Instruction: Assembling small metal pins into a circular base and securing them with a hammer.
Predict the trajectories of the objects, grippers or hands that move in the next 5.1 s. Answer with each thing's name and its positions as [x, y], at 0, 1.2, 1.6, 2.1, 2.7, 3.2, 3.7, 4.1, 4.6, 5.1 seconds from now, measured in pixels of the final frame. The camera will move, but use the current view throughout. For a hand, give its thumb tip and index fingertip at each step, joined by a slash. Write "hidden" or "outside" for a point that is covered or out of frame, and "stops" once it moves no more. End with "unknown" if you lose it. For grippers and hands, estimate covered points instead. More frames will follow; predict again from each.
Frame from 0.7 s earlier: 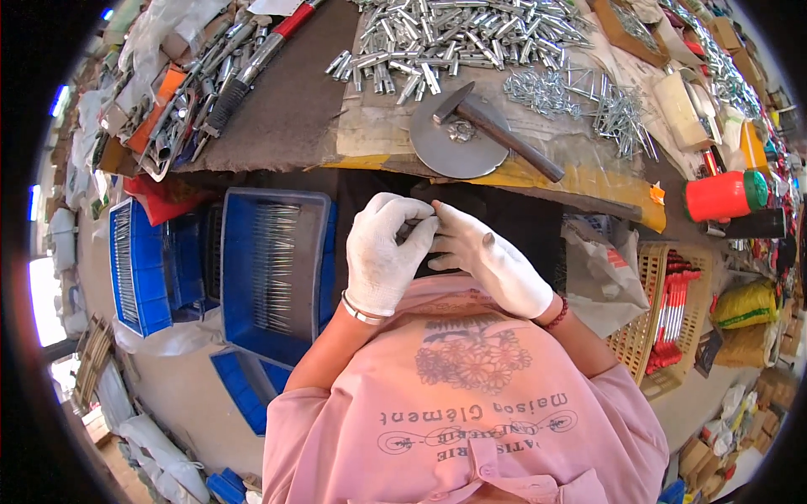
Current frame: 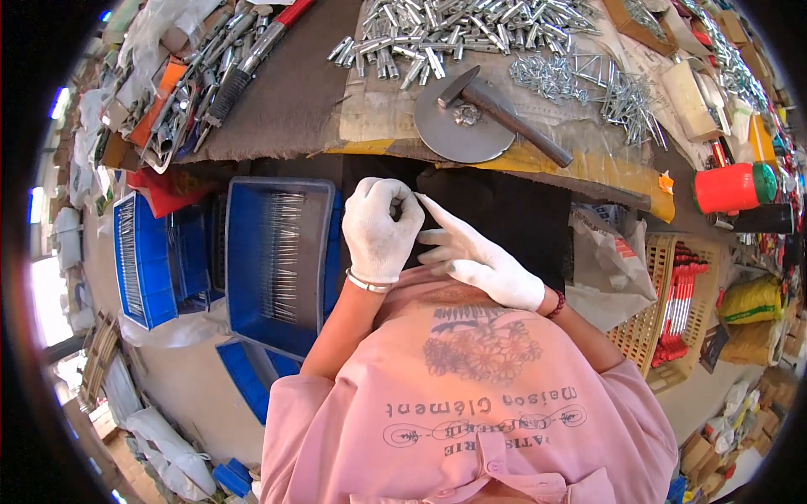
white work glove: [484, 262] [494, 256] [495, 256] [494, 257] [478, 260] [471, 260] [510, 269] [488, 255] [476, 250] [472, 238]
left hand: [407, 199]/[404, 198] [429, 225]/[426, 222] [421, 226]/[416, 220] [429, 230]/[423, 228] [418, 226]/[414, 226] [410, 218]/[405, 217] [414, 219]/[410, 216] [451, 239]/[453, 239] [418, 199]/[417, 208] [437, 207]/[435, 231]
right hand: [451, 270]/[430, 204] [487, 222]/[445, 194] [494, 224]/[448, 196] [478, 242]/[450, 201] [441, 246]/[431, 198] [431, 247]/[419, 204] [471, 265]/[451, 233] [454, 243]/[443, 214] [438, 230]/[426, 215] [431, 217]/[419, 207]

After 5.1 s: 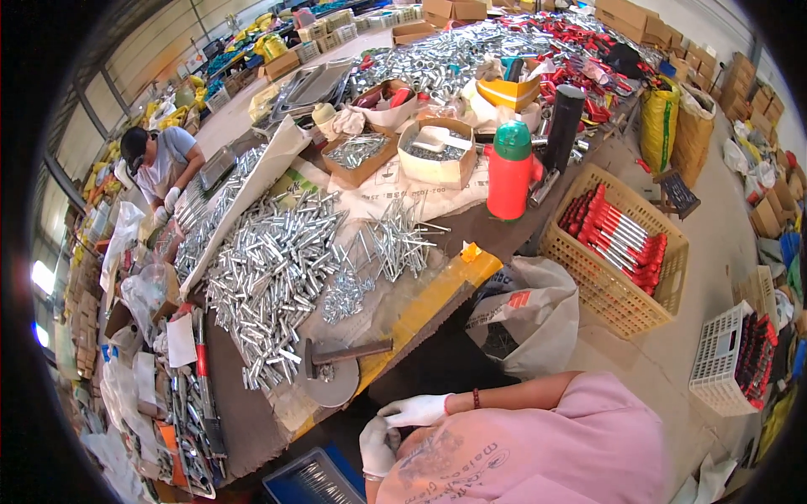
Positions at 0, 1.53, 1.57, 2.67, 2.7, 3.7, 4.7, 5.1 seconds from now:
white work glove: [416, 411] [403, 405] [402, 406] [375, 428] [364, 434] [371, 436] [254, 503] [206, 495]
left hand: [375, 417]/[392, 428] [404, 417]/[404, 412] [400, 419]/[399, 414] [371, 437]/[362, 430] [364, 438]/[357, 434] [369, 447]/[358, 438] outside [205, 499]/[202, 499]
right hand: [379, 425]/[373, 421] [411, 393]/[398, 398] [409, 394]/[396, 398] [381, 415]/[374, 418] [378, 416]/[372, 420] [380, 434]/[378, 426] [372, 431]/[369, 434] [377, 425]/[373, 427]

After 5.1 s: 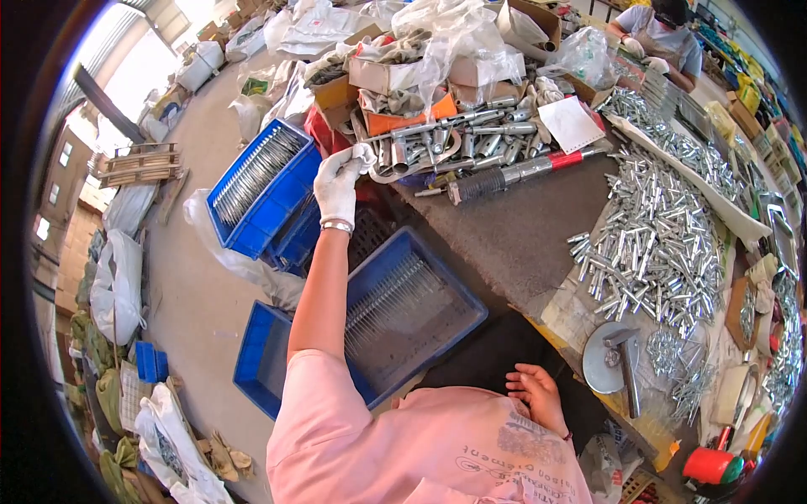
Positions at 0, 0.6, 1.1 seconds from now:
white work glove: [363, 157] [348, 173] [318, 234]
left hand: [357, 157]/[353, 151] [341, 170]/[341, 164] [311, 225]/[312, 230]

